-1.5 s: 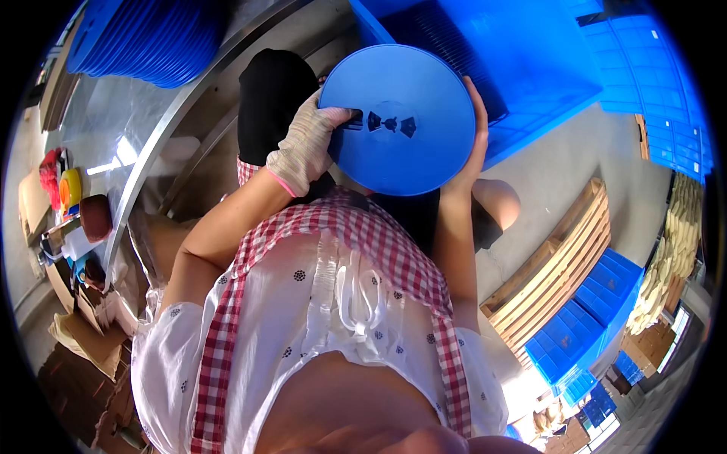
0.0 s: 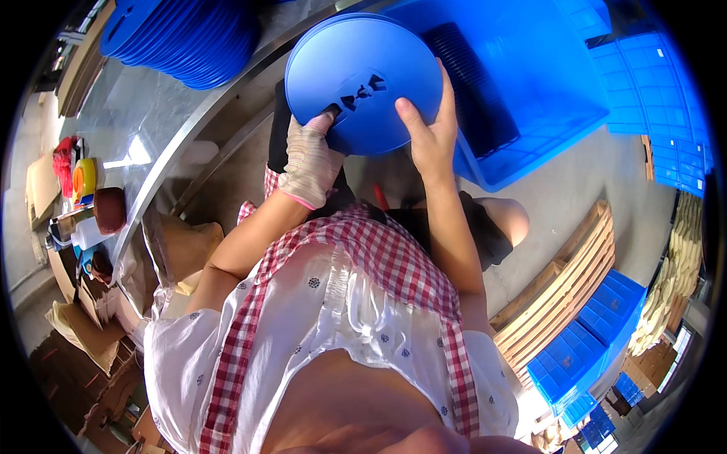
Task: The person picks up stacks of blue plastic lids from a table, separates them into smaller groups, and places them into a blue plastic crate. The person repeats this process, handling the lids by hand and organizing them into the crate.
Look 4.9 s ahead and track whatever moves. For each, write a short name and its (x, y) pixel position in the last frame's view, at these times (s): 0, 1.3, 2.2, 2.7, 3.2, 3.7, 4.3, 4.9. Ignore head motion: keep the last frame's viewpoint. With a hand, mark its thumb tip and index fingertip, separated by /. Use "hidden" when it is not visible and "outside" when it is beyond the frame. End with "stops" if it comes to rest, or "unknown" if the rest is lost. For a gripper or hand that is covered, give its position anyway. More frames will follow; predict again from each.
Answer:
stack of blue plastic lids: (363, 84) (405, 129) (407, 142) (403, 153) (437, 123) (490, 58) (481, 34) (479, 29)
left hand: (334, 110)/(324, 87) (364, 117)/(369, 106) (376, 113)/(383, 83) (367, 122)/(389, 96) (409, 106)/(412, 93) (470, 53)/(466, 59) (455, 25)/(462, 34) (455, 23)/(457, 37)
right hand: (400, 101)/(435, 63) (494, 157)/(486, 91) (468, 148)/(484, 109) (435, 103)/(438, 112) (511, 147)/(504, 108) (526, 65)/(529, 56) (499, 27)/(494, 33) (499, 15)/(492, 23)

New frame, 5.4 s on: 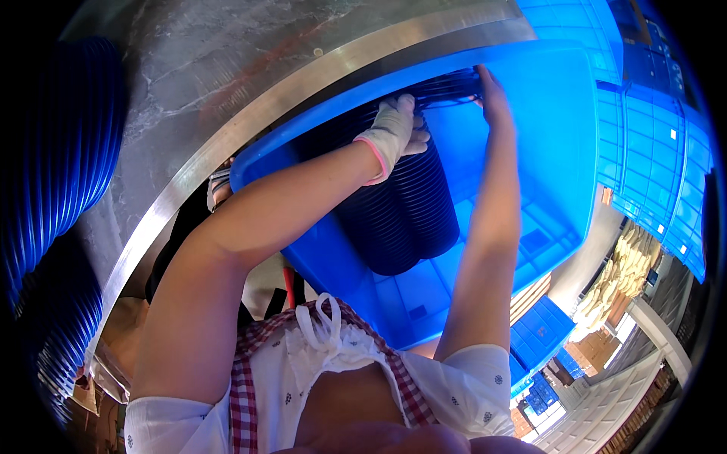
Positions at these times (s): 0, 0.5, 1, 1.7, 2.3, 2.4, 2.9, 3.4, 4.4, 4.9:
stack of blue plastic lids: (443, 89) (427, 89) (416, 85) (420, 88) (420, 88) hidden hidden hidden hidden hidden
left hand: (415, 97)/(404, 102) (392, 237)/(401, 221) (355, 348)/(383, 336) (352, 345)/(364, 327) (367, 317)/(374, 299) (349, 308)/(356, 292) (228, 376)/(235, 366) (206, 382)/(214, 372) (147, 340)/(147, 323) (198, 352)/(200, 350)
right hand: (479, 64)/(474, 66) (432, 78)/(462, 65) (424, 75)/(453, 66) (442, 96)/(455, 91) (338, 272)/(336, 256) (342, 271)/(332, 255) (390, 315)/(403, 299) (383, 388)/(392, 389) (363, 349)/(361, 348) (271, 337)/(268, 317)

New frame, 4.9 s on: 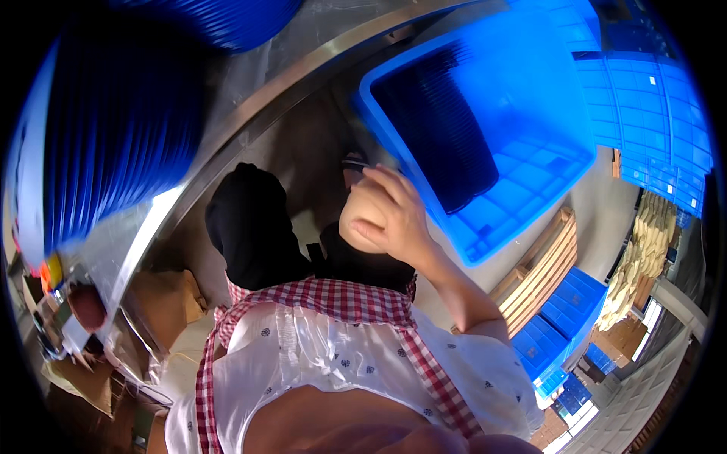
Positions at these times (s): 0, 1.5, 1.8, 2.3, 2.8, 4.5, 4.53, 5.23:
stack of blue plastic lids: (48, 153) (48, 153) (48, 153) (48, 153) (46, 154) (288, 251) (289, 250) (282, 278)
left hand: (242, 323)/(244, 323) (224, 235)/(222, 232) (142, 249)/(142, 227) unknown
right hand: (359, 220)/(360, 190) (378, 208)/(389, 176) (408, 209)/(401, 190) (116, 34)/outside unknown

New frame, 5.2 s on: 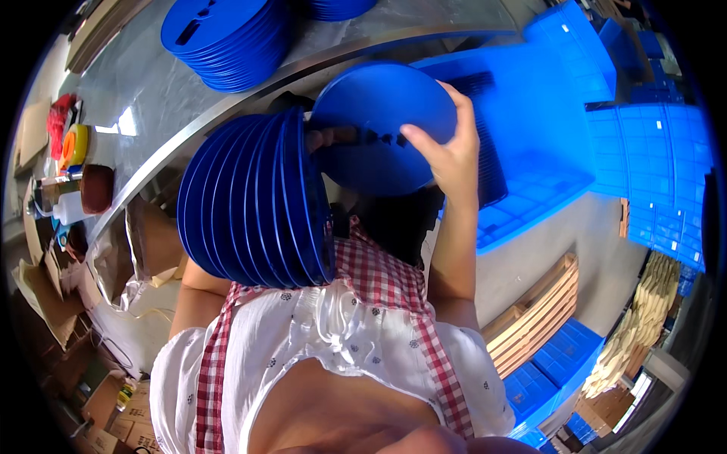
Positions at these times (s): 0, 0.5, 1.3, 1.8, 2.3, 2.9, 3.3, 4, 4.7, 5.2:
stack of blue plastic lids: (312, 170) (303, 159) (297, 159) (303, 153) (310, 158) (317, 150) (316, 150) (320, 157) (325, 143) (333, 145)
left hand: (294, 131)/(302, 111) (276, 138)/(286, 119) (284, 136)/(296, 118) (285, 135)/(299, 117) (289, 130)/(304, 114) (296, 122)/(315, 108) (290, 125)/(309, 110) (292, 121)/(314, 108) stops
right hand: (412, 123)/(441, 91) (415, 115)/(416, 91) (434, 94)/(423, 99) (417, 126)/(419, 90) (411, 118)/(441, 80) (357, 200)/(386, 108) (465, 110)/(458, 81) (451, 108)/(457, 84) (461, 109)/(445, 73) (464, 105)/(444, 76)

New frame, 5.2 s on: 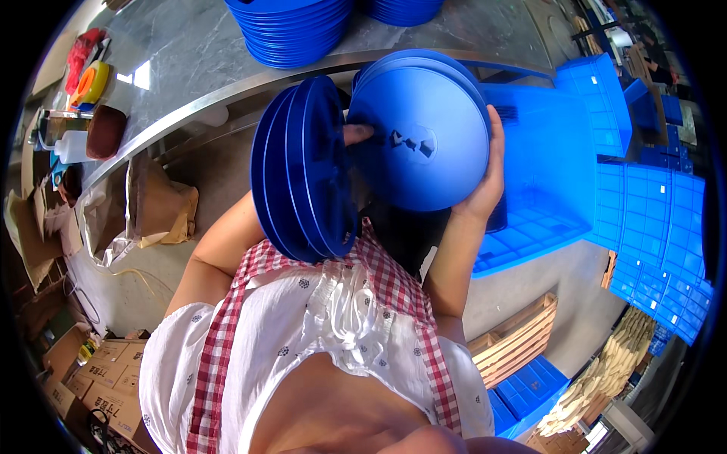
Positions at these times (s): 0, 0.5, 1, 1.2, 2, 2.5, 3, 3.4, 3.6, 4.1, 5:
stack of blue plastic lids: (366, 145) (361, 147) (341, 165) (354, 159) (383, 150) (398, 179) (387, 201) (437, 183) (503, 171) (519, 160) (513, 149)
left hand: (329, 114)/(355, 109) (313, 126)/(341, 121) (305, 127)/(334, 123) (306, 122)/(336, 120) (356, 101)/(387, 105) (392, 144)/(406, 148) (358, 195)/(351, 164) (400, 197)/(405, 166) (496, 152)/(477, 163) (514, 135)/(501, 155) (513, 190)/(504, 198)
right hand: (502, 139)/(488, 107) (477, 161)/(470, 120) (518, 178)/(538, 145) (483, 145)/(480, 125) (436, 210)/(459, 133) (359, 233)/(425, 160) (423, 232)/(444, 196) (477, 191)/(485, 171) (533, 168)/(527, 158) (538, 151)/(533, 155) (533, 127)/(533, 139)

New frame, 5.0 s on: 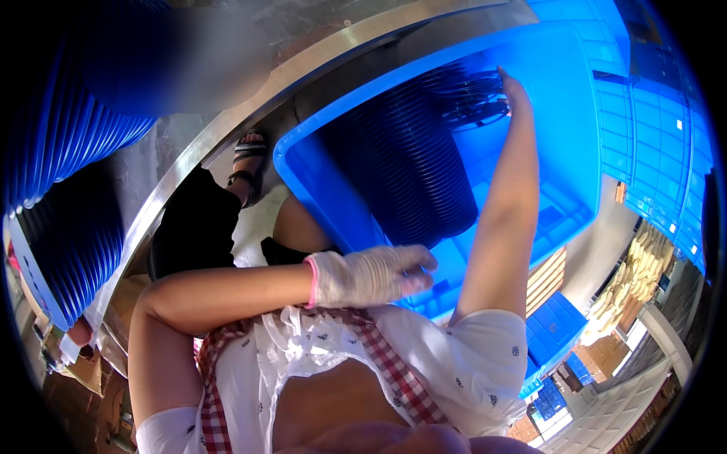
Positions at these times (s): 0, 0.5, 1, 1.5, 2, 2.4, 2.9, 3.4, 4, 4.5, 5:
stack of blue plastic lids: (473, 99) (468, 98) (459, 89) (456, 90) (455, 96) (454, 95) (463, 96) (450, 93) stops
left hand: (432, 283)/(432, 266) (387, 294)/(394, 278) (383, 287)/(386, 271) (371, 289)/(380, 270) (367, 290)/(376, 270) (367, 289)/(373, 269) (368, 290)/(372, 271) (366, 288)/(368, 267) stops
right hand: (495, 64)/(499, 77) (484, 74)/(498, 80) (480, 71)/(486, 75) (483, 76)/(489, 73) (482, 72)/(491, 76) (487, 72)/(495, 75) (493, 78)/(491, 77) (464, 73)/(474, 71) (481, 91)/(493, 92) (472, 95)/(483, 95) (483, 83)/(489, 85)

